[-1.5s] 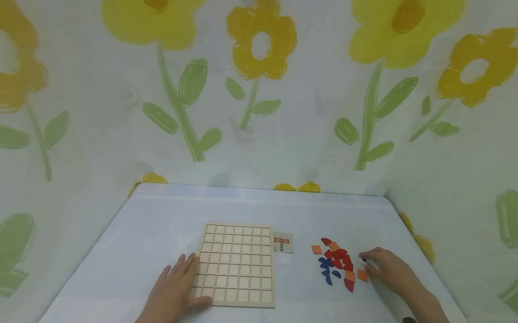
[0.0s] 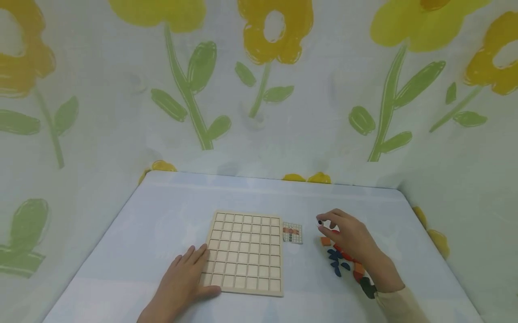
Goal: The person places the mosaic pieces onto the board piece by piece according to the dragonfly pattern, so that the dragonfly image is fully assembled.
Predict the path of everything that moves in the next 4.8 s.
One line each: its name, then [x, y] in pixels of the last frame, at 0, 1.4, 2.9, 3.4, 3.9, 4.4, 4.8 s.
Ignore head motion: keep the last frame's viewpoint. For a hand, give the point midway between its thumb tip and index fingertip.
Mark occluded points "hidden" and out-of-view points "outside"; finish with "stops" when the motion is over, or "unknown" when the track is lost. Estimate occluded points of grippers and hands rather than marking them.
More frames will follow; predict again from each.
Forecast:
white eye tile: [321, 222] [241, 215] [237, 225] stops
right hand: [317, 227] [236, 219] [232, 227] [248, 219] [282, 218] [334, 228] [380, 246]

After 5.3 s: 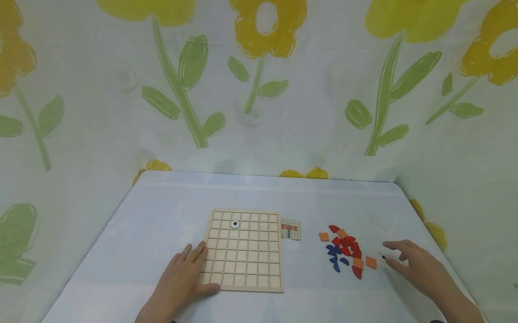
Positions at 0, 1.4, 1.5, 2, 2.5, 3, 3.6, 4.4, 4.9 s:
white eye tile: [384, 257] [383, 257] [383, 257] [383, 257] [351, 232] [307, 226] [275, 223] [260, 219] [247, 220]
right hand: [385, 257] [382, 263] [381, 263] [380, 262] [349, 238] [307, 228] [273, 226] [258, 222] [245, 223]

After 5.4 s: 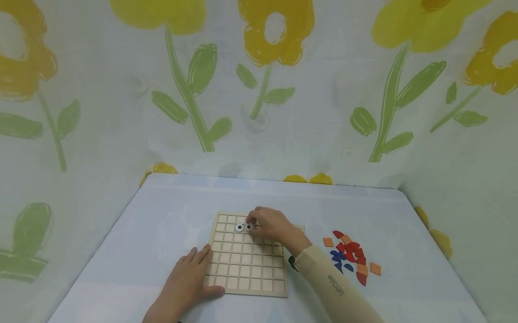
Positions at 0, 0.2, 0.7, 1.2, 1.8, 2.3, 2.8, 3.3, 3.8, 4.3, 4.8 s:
red quarter-circle tile: [338, 234] [338, 234] [338, 234] [338, 234] [338, 234] [338, 234] [337, 233] [335, 233] [323, 224] [294, 214] [262, 216]
right hand: [246, 229] [247, 230] [249, 226] [268, 209] [308, 210] [333, 228] [338, 238] [336, 239] [322, 229] [293, 218] [262, 220]

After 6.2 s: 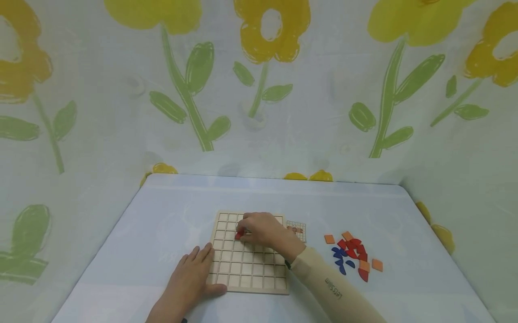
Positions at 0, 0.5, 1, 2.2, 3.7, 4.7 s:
right hand: [236, 240] [237, 239] [238, 240] [261, 222] [354, 243] [358, 245]

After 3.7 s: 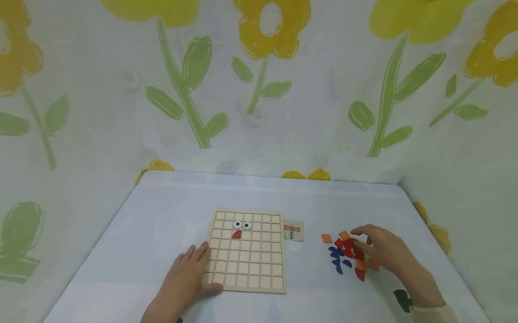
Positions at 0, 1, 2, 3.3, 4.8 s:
red quarter-circle tile: [351, 242] [354, 239] [354, 235] [355, 226] [282, 220]
right hand: [352, 243] [355, 244] [353, 241] [354, 233] [279, 225]

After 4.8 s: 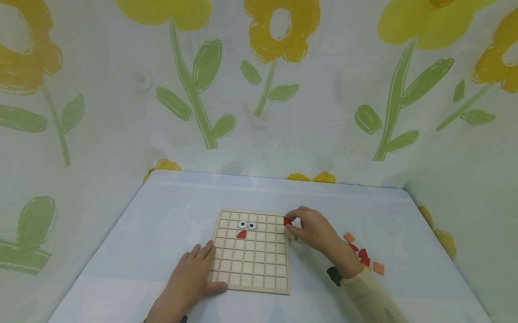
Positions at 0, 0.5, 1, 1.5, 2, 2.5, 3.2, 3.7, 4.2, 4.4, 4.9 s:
red quarter-circle tile: [287, 221] [267, 227] [254, 233] [251, 235] stops
right hand: [284, 226] [264, 231] [251, 237] [248, 237] [249, 237] [262, 233] [323, 228] [356, 248] [362, 254] stops

